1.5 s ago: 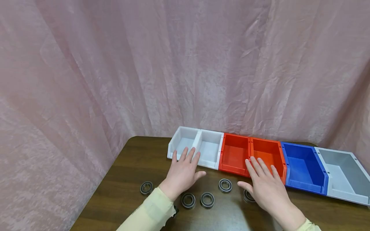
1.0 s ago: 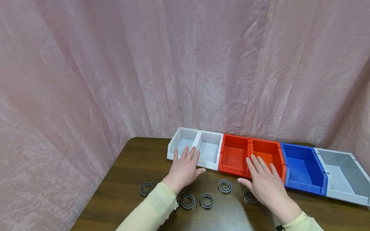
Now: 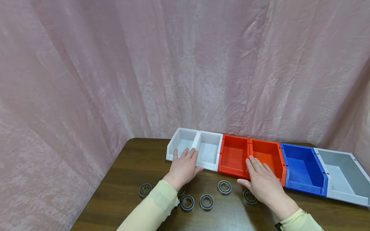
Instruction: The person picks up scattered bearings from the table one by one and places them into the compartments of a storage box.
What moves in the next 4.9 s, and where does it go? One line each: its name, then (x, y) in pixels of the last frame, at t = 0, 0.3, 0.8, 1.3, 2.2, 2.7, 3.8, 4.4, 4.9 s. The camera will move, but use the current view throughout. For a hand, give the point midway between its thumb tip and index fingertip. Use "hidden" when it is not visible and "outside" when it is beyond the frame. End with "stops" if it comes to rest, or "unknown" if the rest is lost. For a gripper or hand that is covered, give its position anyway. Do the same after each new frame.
row of joined colored storage bins: (251, 158) (251, 159) (251, 159) (248, 158) (238, 157) (233, 156) (222, 155) (218, 155) (217, 155)
left hand: (198, 159) (198, 157) (197, 156) (194, 158) (186, 159) (181, 160) (172, 160) (167, 160) (166, 160)
right hand: (240, 170) (239, 171) (240, 170) (237, 171) (228, 169) unknown

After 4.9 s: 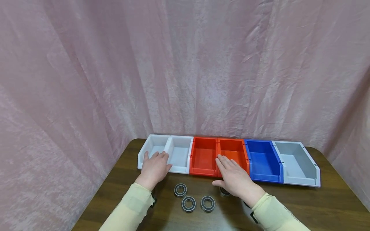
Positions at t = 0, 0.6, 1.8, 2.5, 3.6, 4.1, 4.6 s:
row of joined colored storage bins: (219, 157) (218, 158) (214, 157) (209, 157) stops
left hand: (168, 161) (187, 160) (189, 162) (183, 161) stops
right hand: (213, 170) (233, 167) (233, 170) (227, 169) (227, 170) (231, 170) (237, 178)

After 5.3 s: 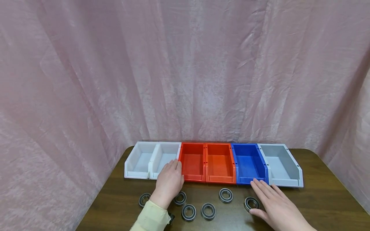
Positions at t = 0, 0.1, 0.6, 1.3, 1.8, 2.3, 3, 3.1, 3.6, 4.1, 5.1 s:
metal ball bearing: (252, 205) (252, 205) (252, 205) (252, 205) (252, 205) (251, 204) (251, 204) (251, 204) (251, 204) (253, 204) (264, 194)
right hand: (245, 197) (246, 199) (247, 202) (245, 202) (246, 203) (246, 203) (247, 204) (247, 204) (246, 205) (249, 202) (259, 195)

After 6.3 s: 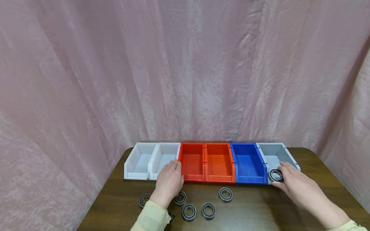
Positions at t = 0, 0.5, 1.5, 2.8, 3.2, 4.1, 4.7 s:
metal ball bearing: (276, 175) (278, 170) (279, 162) (276, 161) (275, 162) (274, 163) (273, 166)
right hand: (273, 176) (275, 171) (277, 164) (275, 161) (274, 161) (273, 163) (272, 166)

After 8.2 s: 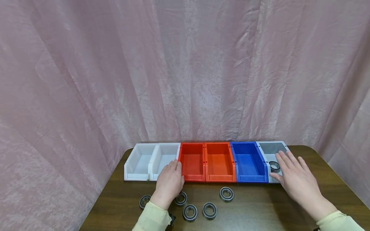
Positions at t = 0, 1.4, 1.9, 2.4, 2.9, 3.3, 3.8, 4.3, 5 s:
right hand: (270, 163) (250, 179) (242, 183) (233, 190) (228, 194) (228, 195) (227, 197) (224, 197) (223, 196)

